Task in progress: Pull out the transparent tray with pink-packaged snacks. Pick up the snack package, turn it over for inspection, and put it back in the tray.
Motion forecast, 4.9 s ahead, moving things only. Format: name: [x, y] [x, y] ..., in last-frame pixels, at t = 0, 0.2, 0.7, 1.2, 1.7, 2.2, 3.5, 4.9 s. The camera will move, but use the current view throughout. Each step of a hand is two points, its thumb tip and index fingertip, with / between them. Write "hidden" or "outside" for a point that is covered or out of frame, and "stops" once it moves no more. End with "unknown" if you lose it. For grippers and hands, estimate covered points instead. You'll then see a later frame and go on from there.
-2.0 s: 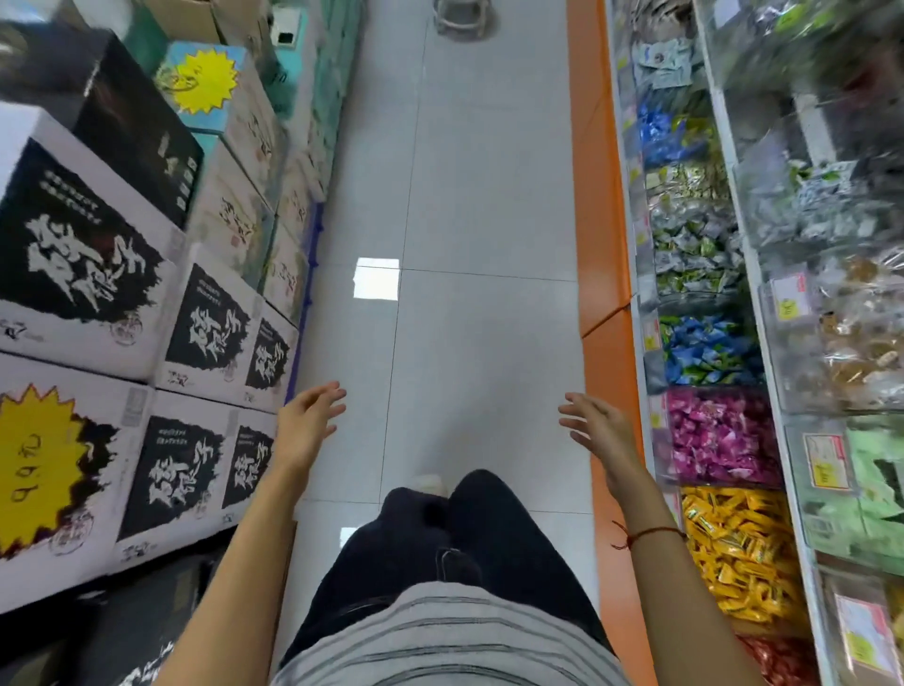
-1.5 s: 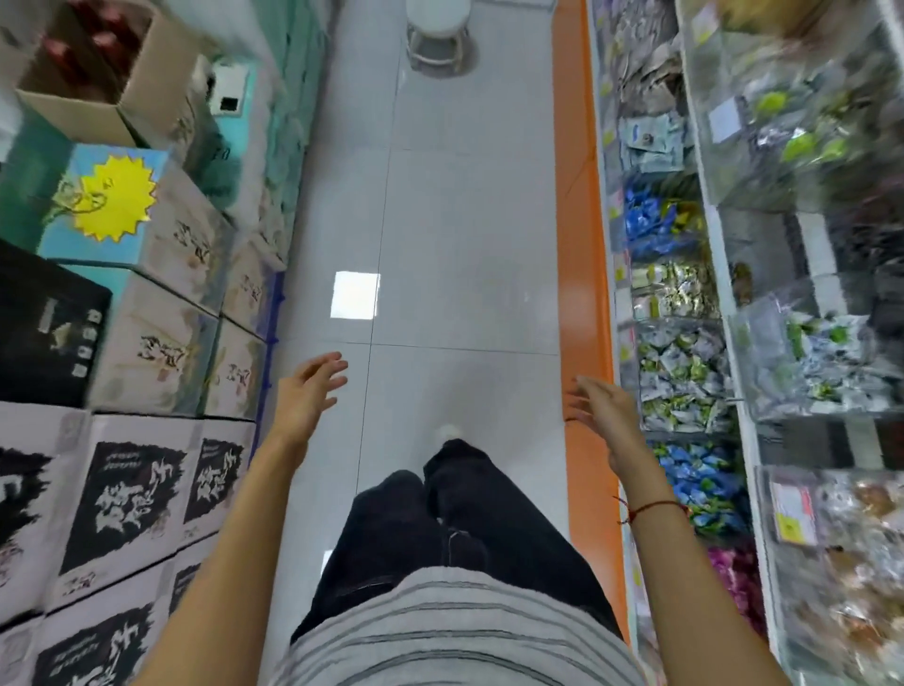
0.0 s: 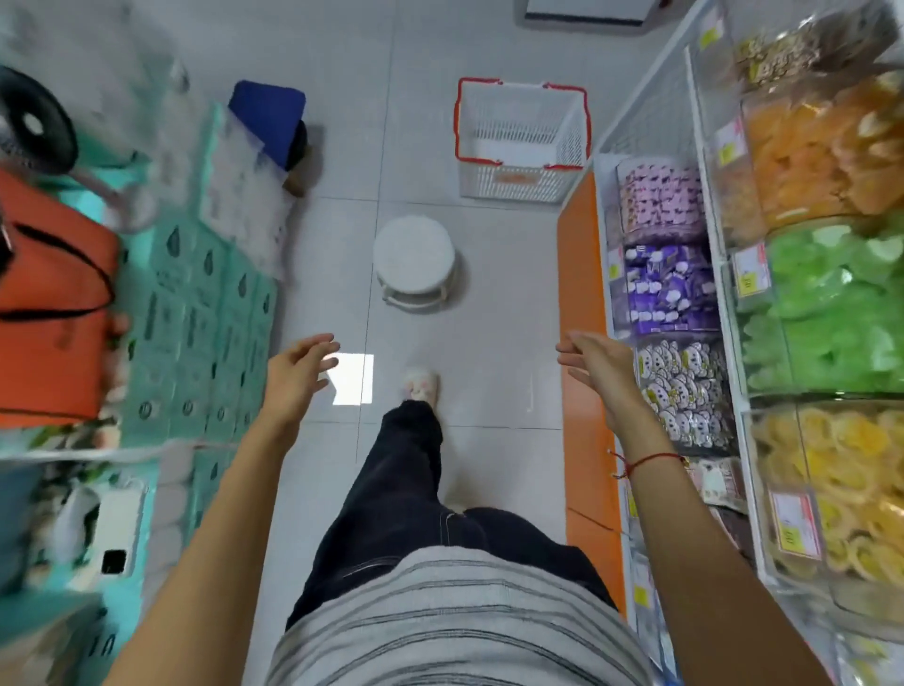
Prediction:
transparent tray of pink snacks: [661, 201] [661, 201] [661, 201] [661, 201] [661, 201] [647, 199] [623, 185] [624, 191]
left hand: [329, 344]/[335, 337] [374, 211]/[382, 208] [583, 86]/[585, 98] [628, 134]/[632, 129] [631, 166]/[644, 164] [634, 168]/[642, 169] [620, 152]/[635, 160] [648, 150]/[655, 154]
right hand: [570, 335]/[561, 335] [599, 265]/[589, 265] [662, 232]/[656, 230] [641, 207]/[645, 202] [612, 237]/[622, 219] [608, 237]/[615, 225] [594, 216]/[600, 213] [691, 176]/[695, 179]

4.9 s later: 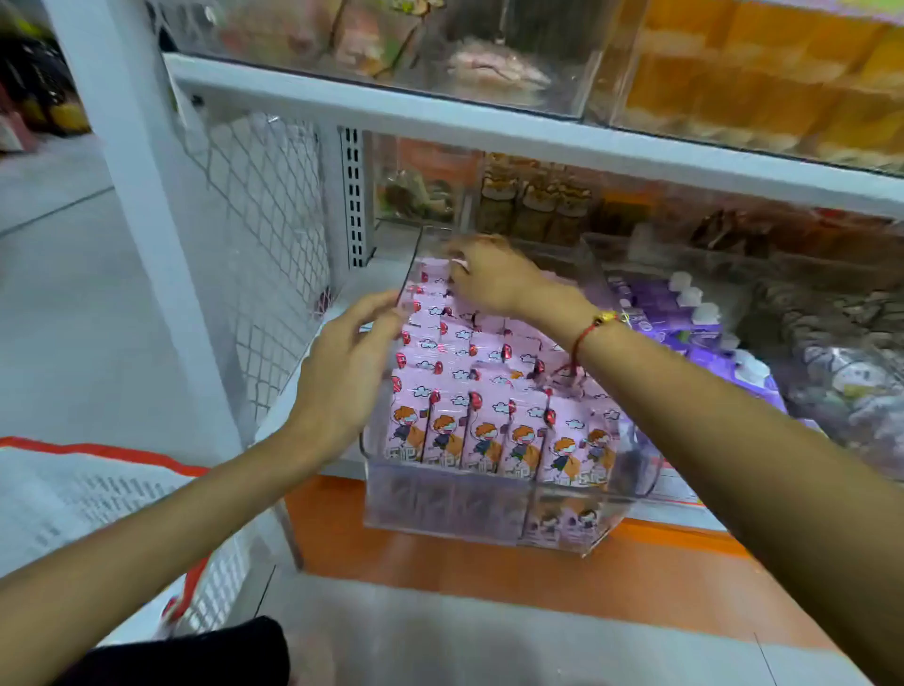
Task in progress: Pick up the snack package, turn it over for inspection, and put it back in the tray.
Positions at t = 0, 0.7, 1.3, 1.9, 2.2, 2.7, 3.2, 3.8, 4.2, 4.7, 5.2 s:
pink cartoon snack package: hidden [472, 214] [579, 379] [609, 376] [602, 375] [604, 439] [575, 390] [569, 366] [567, 350] [386, 216] [427, 227]
left hand: [405, 304]/[418, 295] [409, 308]/[402, 294] [567, 382]/[575, 352] [592, 408]/[591, 393] [592, 423]/[595, 359] [597, 422]/[622, 446] [552, 436]/[587, 377] [584, 378]/[525, 296] [596, 381]/[594, 297] [378, 227]/[370, 172] [427, 228]/[427, 190]
right hand: [458, 267]/[453, 270] [515, 183]/[511, 189] [630, 308]/[615, 319] [627, 356]/[623, 320] [616, 366]/[636, 341] [619, 359]/[608, 355] [589, 428]/[595, 358] [579, 417]/[586, 350] [581, 394]/[578, 343] [458, 275]/[459, 281] [434, 280]/[427, 269]

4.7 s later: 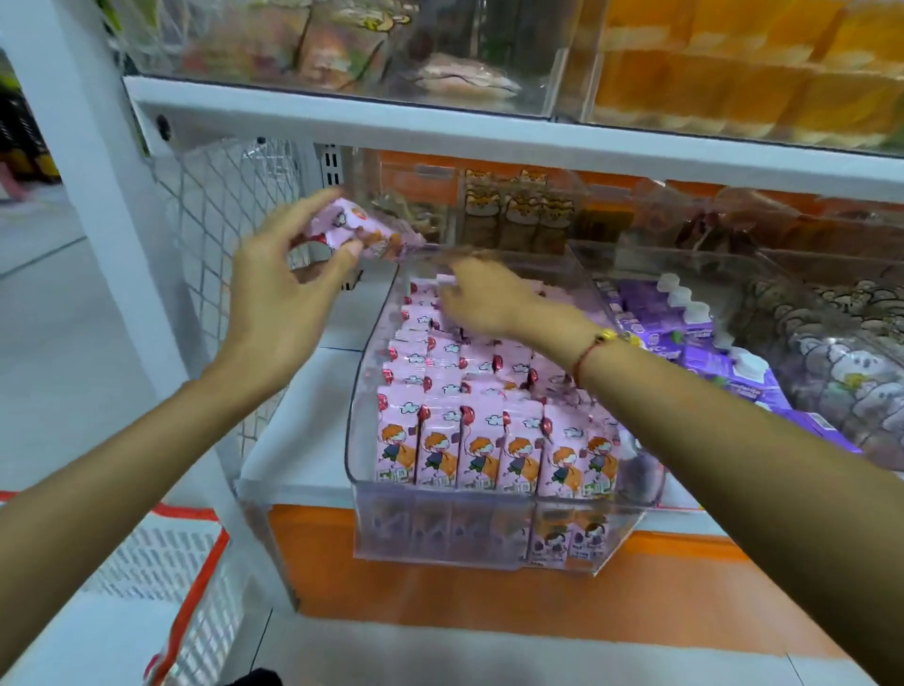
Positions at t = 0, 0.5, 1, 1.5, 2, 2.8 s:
pink cartoon snack package: [364, 231] [409, 241] [419, 259] hidden hidden hidden
pink cartoon snack package: hidden hidden hidden hidden [485, 246] [645, 488]
left hand: [357, 242]/[345, 188] [408, 242]/[406, 204] [415, 243]/[421, 228] [389, 326]/[401, 305] [381, 324]/[374, 280] [661, 564]/[653, 493]
right hand: [444, 287]/[446, 295] [420, 296]/[413, 285] [437, 269]/[418, 252] [428, 283]/[426, 283] [530, 205]/[528, 211] [675, 403]/[672, 413]

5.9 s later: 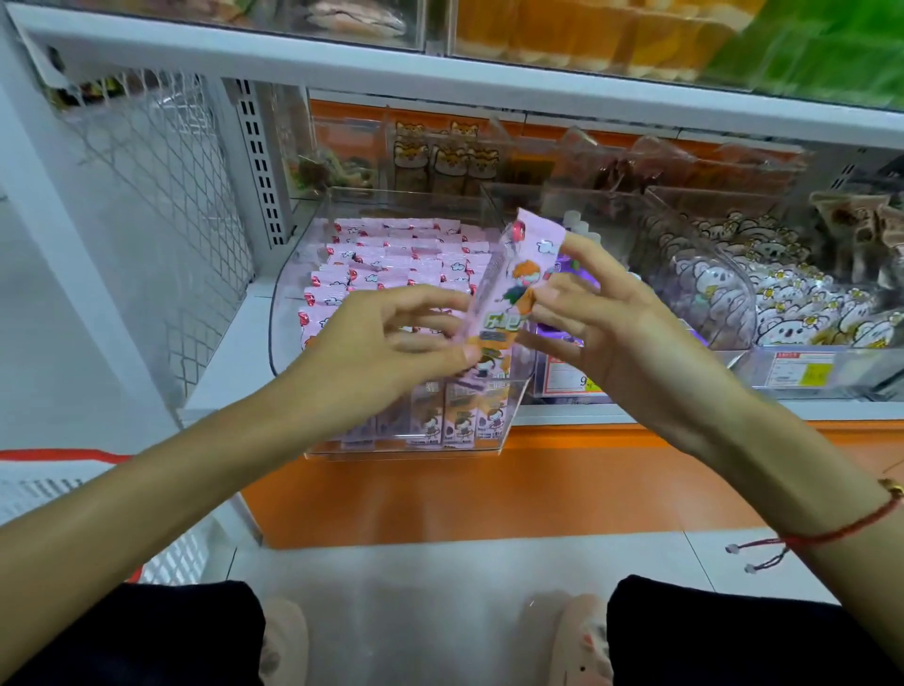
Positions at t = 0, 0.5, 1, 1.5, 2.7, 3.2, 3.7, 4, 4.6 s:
pink cartoon snack package: [508, 290] [486, 263] [287, 159] [323, 180] [347, 214] hidden hidden hidden hidden
pink cartoon snack package: hidden hidden hidden hidden hidden hidden [353, 195] [422, 218] [454, 306]
left hand: [484, 356]/[489, 304] [483, 324]/[476, 270] [302, 182]/[257, 137] [338, 188]/[321, 140] [317, 236]/[298, 197] [295, 262]/[299, 249] [297, 258]/[291, 235] [407, 228]/[388, 168] [457, 320]/[459, 283]
right hand: [528, 296]/[518, 239] [496, 323]/[487, 257] [401, 238]/[395, 198] [345, 242]/[336, 235] [356, 222]/[351, 186] [353, 226]/[357, 246] [368, 154]/[373, 159] [457, 186]/[450, 183] [492, 254]/[483, 263]

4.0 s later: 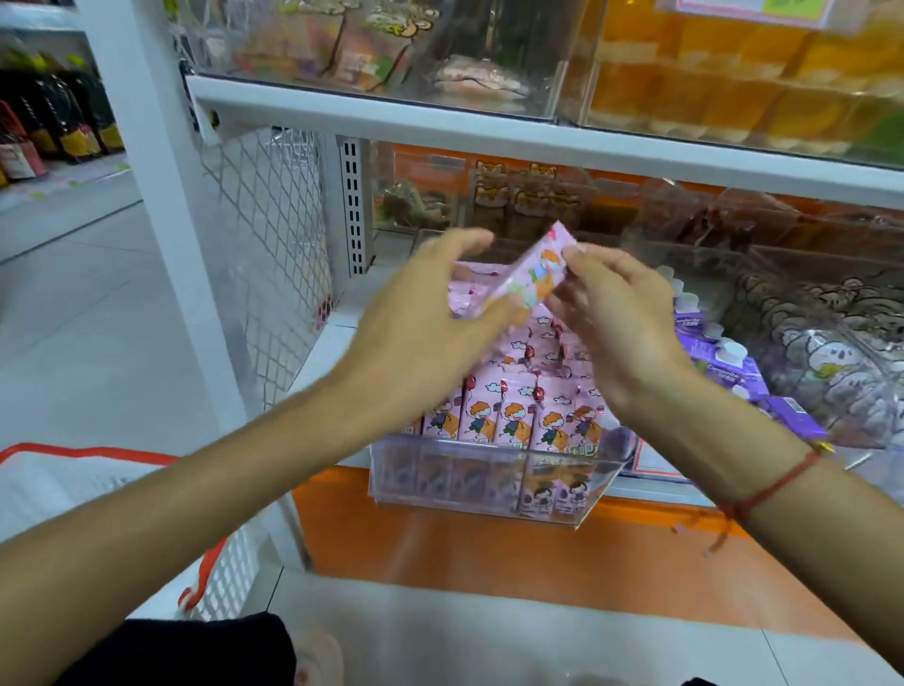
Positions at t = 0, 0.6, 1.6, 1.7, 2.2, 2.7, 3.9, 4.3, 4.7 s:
pink cartoon snack package: [525, 279] [560, 380] [598, 386] [596, 380] [590, 379] [612, 350] [613, 347] [595, 364] [473, 226]
left hand: [517, 294]/[501, 230] [569, 402]/[572, 360] [614, 418]/[604, 363] [616, 422]/[600, 361] [584, 391]/[580, 366] [591, 383]/[595, 331] [566, 420]/[578, 337] [597, 410]/[589, 309] [474, 226]/[458, 190]
right hand: [567, 251]/[559, 247] [603, 326]/[592, 335] [614, 362]/[611, 362] [603, 363]/[603, 349] [606, 346]/[604, 336] [627, 356]/[621, 305] [649, 362]/[641, 288] [606, 384]/[621, 310] [481, 333]/[495, 261]

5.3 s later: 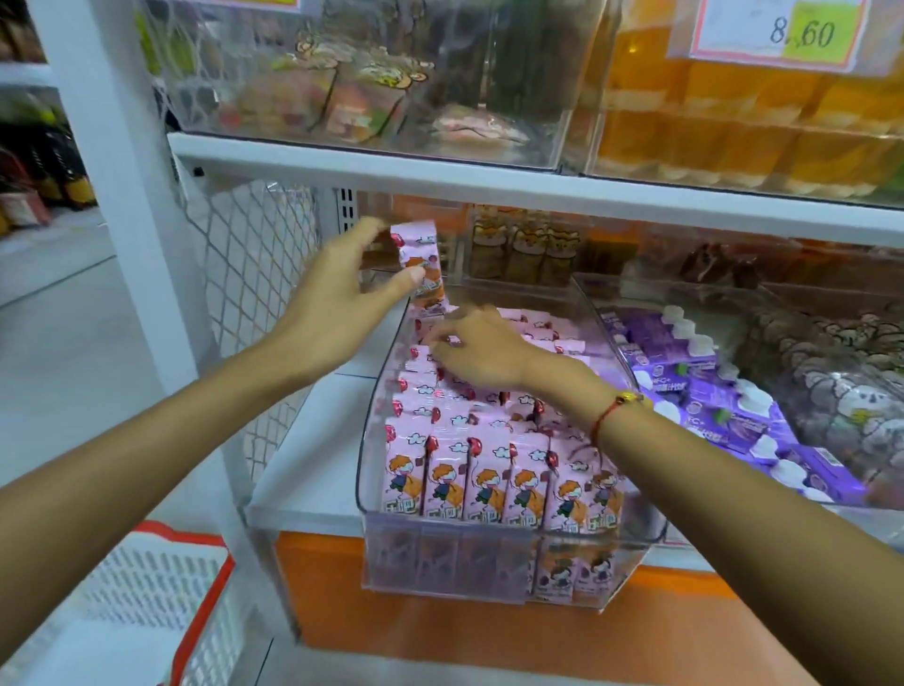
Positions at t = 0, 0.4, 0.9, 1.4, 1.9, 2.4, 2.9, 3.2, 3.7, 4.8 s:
pink cartoon snack package: [422, 272] [435, 302] hidden hidden hidden hidden hidden hidden hidden hidden
pink cartoon snack package: hidden hidden hidden hidden [486, 286] [542, 446] [556, 440] [564, 408] [565, 422] [554, 423]
left hand: [423, 269]/[428, 236] [437, 321]/[429, 277] [392, 387]/[395, 350] [390, 387]/[396, 352] [389, 379]/[383, 337] [563, 470]/[547, 418] [589, 508]/[544, 434] [559, 467]/[542, 431] [569, 476]/[569, 417] [589, 500]/[566, 399]
right hand: [435, 342]/[426, 355] [437, 350]/[418, 337] [430, 343]/[433, 327] [424, 350]/[425, 350] [533, 251]/[537, 263] [592, 375]/[585, 384] [582, 413]/[550, 435] [568, 420]/[544, 388] [559, 443]/[578, 419] [566, 441]/[586, 400]

